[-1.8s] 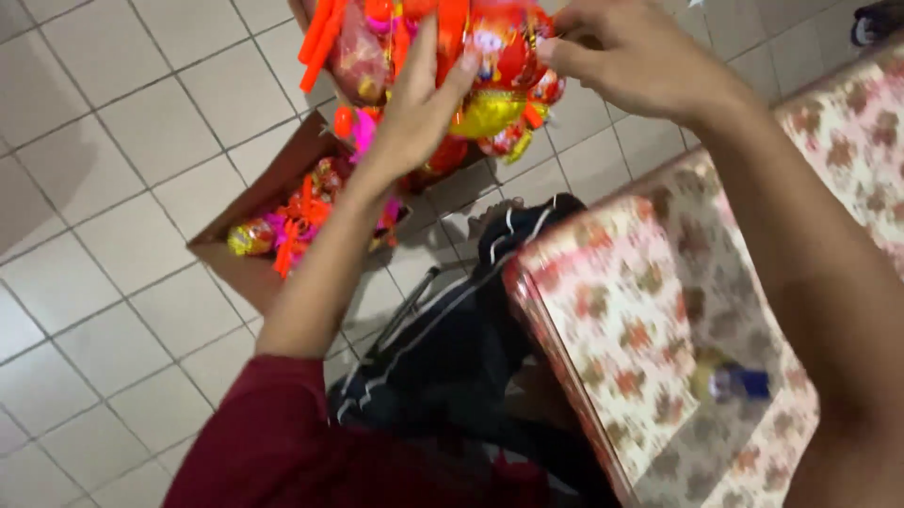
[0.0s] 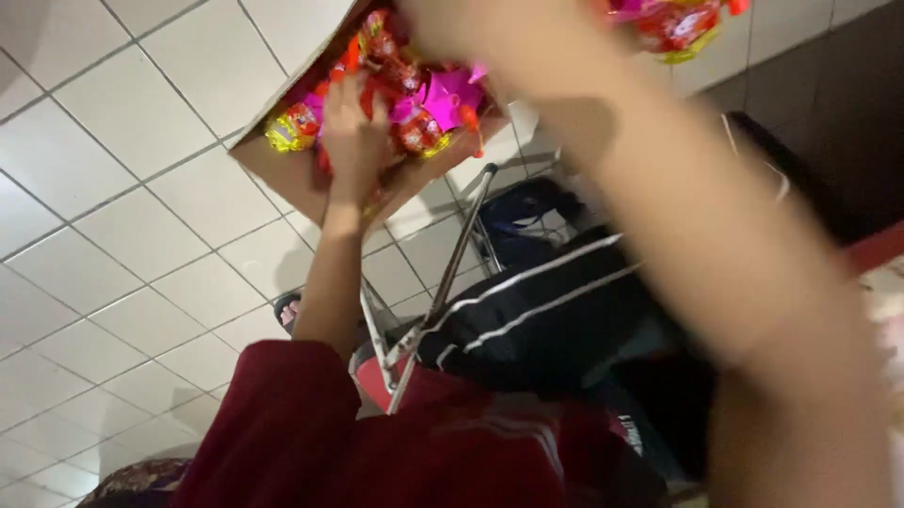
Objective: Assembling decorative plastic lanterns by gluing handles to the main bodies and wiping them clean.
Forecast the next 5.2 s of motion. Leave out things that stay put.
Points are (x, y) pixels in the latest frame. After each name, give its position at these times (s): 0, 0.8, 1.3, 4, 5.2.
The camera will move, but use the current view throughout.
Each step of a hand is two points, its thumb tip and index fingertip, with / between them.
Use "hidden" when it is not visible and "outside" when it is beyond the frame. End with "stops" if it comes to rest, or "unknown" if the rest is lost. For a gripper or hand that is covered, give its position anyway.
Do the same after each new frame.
left hand: (379, 103)/(371, 87) (394, 177)/(350, 140) (375, 156)/(357, 127) outside outside

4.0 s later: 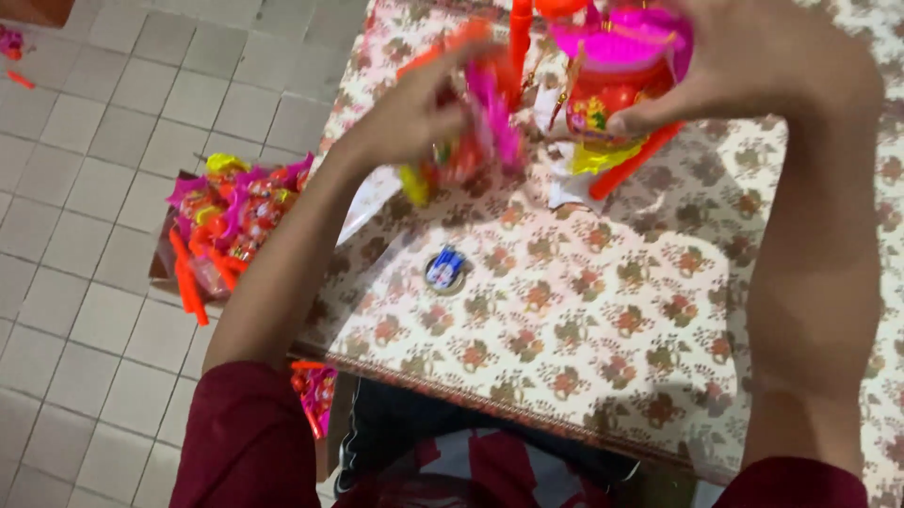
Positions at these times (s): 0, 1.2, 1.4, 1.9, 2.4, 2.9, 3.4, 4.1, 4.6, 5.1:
red lantern with pink roof: (459, 130) (445, 193) (443, 183) (426, 134) (433, 124) (407, 117) stops
red lantern with pink roof: (619, 87) (593, 131) stops
orange lantern handle tube: hidden hidden hidden (553, 191) (518, 195) (518, 210) (520, 215) (530, 210) stops
left hand: (462, 113)/(502, 52) (437, 199)/(498, 121) (385, 177)/(479, 106) (429, 161)/(467, 80) (465, 172)/(497, 108) (503, 180)/(503, 183) (498, 177)/(499, 179) (507, 173)/(499, 178) (504, 185)/(494, 179) (507, 190)/(498, 180)
right hand: (629, 139)/(617, 4) (522, 201)/(537, 82) (496, 189)/(511, 158) (564, 167)/(520, 157) (536, 204)/(524, 179) (541, 213)/(520, 200) (523, 230)/(536, 205) (531, 227)/(539, 195) (518, 227)/(529, 195) (521, 221)/(523, 194)

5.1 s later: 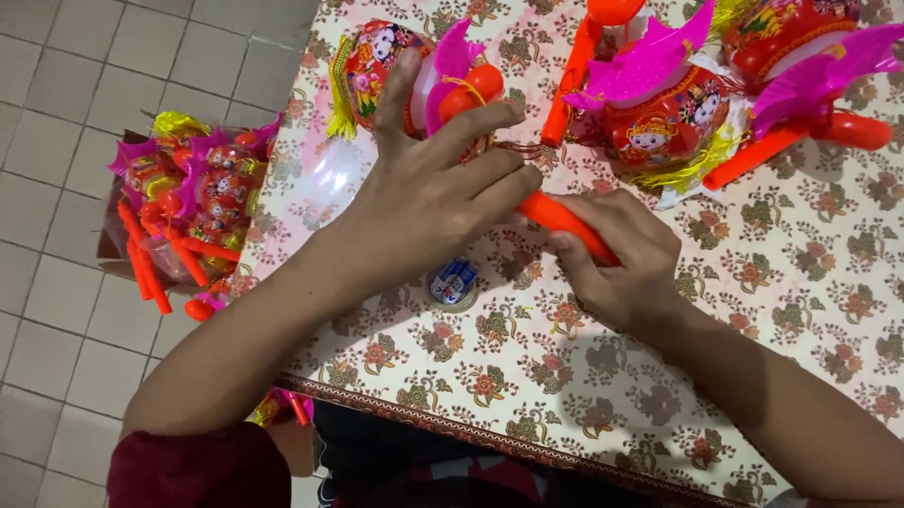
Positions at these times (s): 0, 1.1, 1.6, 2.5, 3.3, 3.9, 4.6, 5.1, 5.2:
orange lantern handle tube: (568, 226) (586, 210) (576, 230) (534, 233) (537, 232) (514, 265) (488, 272) (501, 247) (503, 242)
blue and white battery: (446, 279) (446, 279) (446, 279) hidden (590, 255) hidden hidden hidden hidden
blue and white battery: (458, 285) (458, 285) (458, 285) (458, 285) (458, 285) hidden hidden (544, 285) (566, 285)
left hand: (539, 189)/(530, 178) (522, 193)/(503, 173) (556, 272)/(569, 180) (523, 234)/(568, 207) (526, 245)/(548, 220) (528, 292)/(526, 273) (525, 268)/(480, 267) (531, 256)/(498, 254) (508, 246)/(502, 243)
right hand: (556, 232)/(560, 195) (580, 222)/(584, 185) (560, 245)/(579, 216) (490, 304)/(490, 304) (596, 260)/(630, 277) (527, 303)/(529, 268) (477, 312)/(471, 308) (545, 291)/(566, 288) (572, 290)/(600, 303)

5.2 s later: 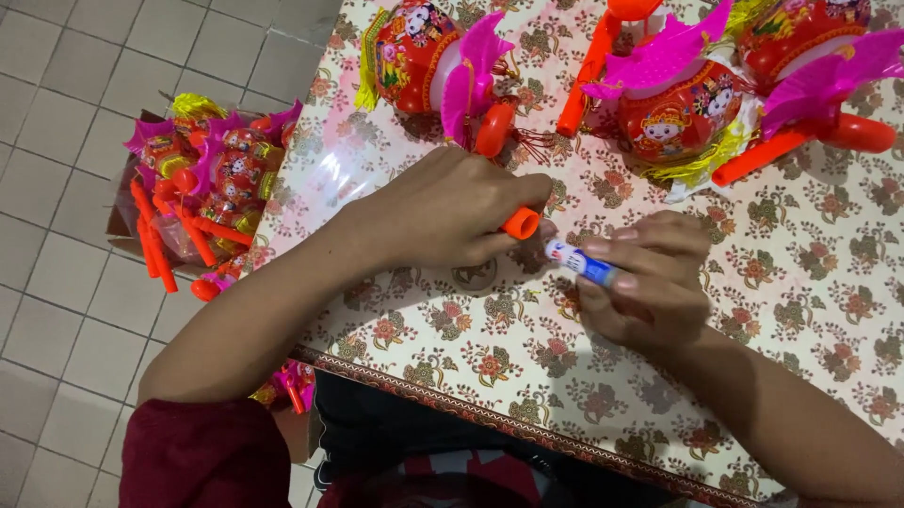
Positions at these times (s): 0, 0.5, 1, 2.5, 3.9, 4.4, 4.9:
orange lantern handle tube: (518, 223) (534, 252) (538, 224) (588, 194) (618, 209) (627, 205) (634, 206)
blue and white battery: (581, 262) (564, 265) (539, 223) (578, 171) hidden hidden hidden
left hand: (523, 227)/(518, 224) (533, 257)/(542, 246) (575, 254)/(592, 206) (540, 167)/(565, 141) (550, 202)/(560, 181) (549, 203)/(560, 175) (554, 207)/(561, 174)
right hand: (584, 271)/(612, 282) (549, 271)/(583, 277) (557, 247)/(605, 234) (605, 211)/(592, 183) (640, 191)/(649, 190) (649, 198)/(657, 195) (646, 214)/(685, 202)

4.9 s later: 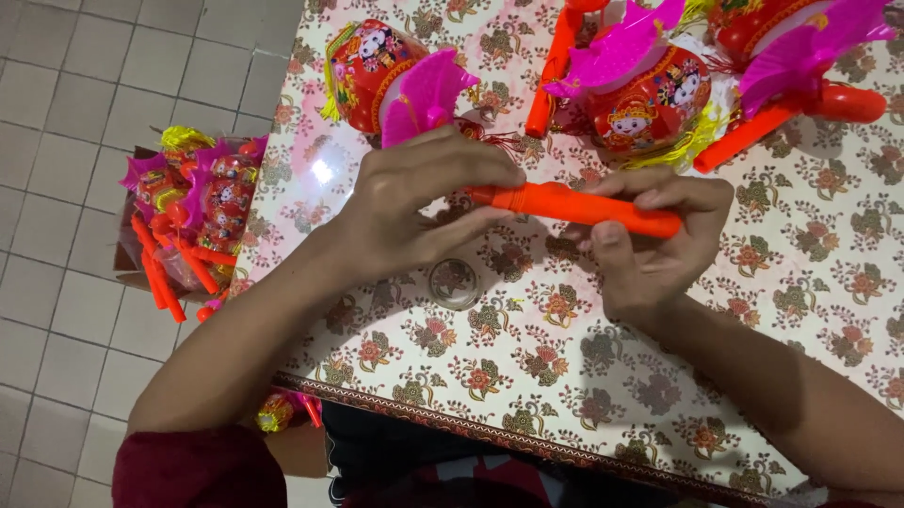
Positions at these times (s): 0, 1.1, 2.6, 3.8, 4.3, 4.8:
orange lantern handle tube: (596, 210) (600, 213) (596, 213) (592, 199) (574, 201) (567, 203)
left hand: (515, 218)/(516, 185) (520, 231)/(502, 188) (523, 219)/(522, 197) (513, 195)/(518, 143) (514, 201)/(517, 146) (501, 184)/(521, 154)
right hand: (610, 217)/(650, 202) (644, 225)/(660, 200) (651, 222)/(643, 186) (635, 216)/(649, 187) (655, 195)/(612, 199) (622, 185)/(591, 214)

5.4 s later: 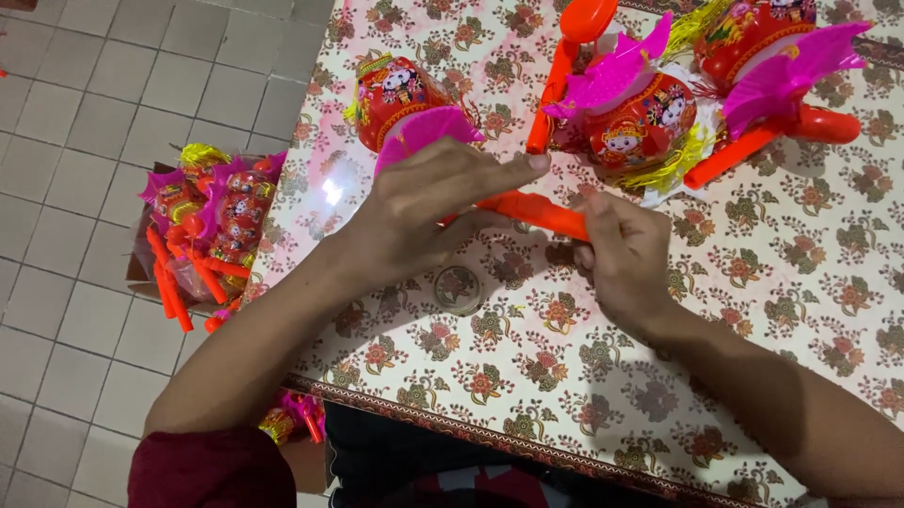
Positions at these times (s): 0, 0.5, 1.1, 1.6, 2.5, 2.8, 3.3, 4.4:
red lantern with pink roof: (404, 110) (404, 110) (404, 110) (399, 107) (465, 125) (469, 125) (471, 135) (471, 139)
red lantern with pink roof: (636, 113) (636, 113) (636, 113) (636, 113) (636, 113) (636, 113) (604, 112) (592, 187)
orange lantern handle tube: (557, 219) (550, 226) (552, 187) (566, 176) (536, 185) (542, 188) (543, 189) (532, 199)
white wiping cloth: (703, 127) (703, 127) (703, 127) (703, 127) (703, 127) (661, 177) (670, 128) hidden
left hand: (502, 201)/(528, 171) (500, 196)/(527, 168) (370, 106)/(425, 40) (418, 172)/(395, 73) (438, 113)/(416, 71) (450, 121)/(453, 81) (459, 131)/(467, 89) (464, 141)/(472, 93)
right hand: (597, 198)/(566, 223) (560, 241)/(545, 225) (576, 200)/(564, 191) (561, 198)/(585, 174) (604, 195)/(585, 176) (692, 156)/(692, 131) (633, 170)/(663, 154) (679, 192)/(636, 86)

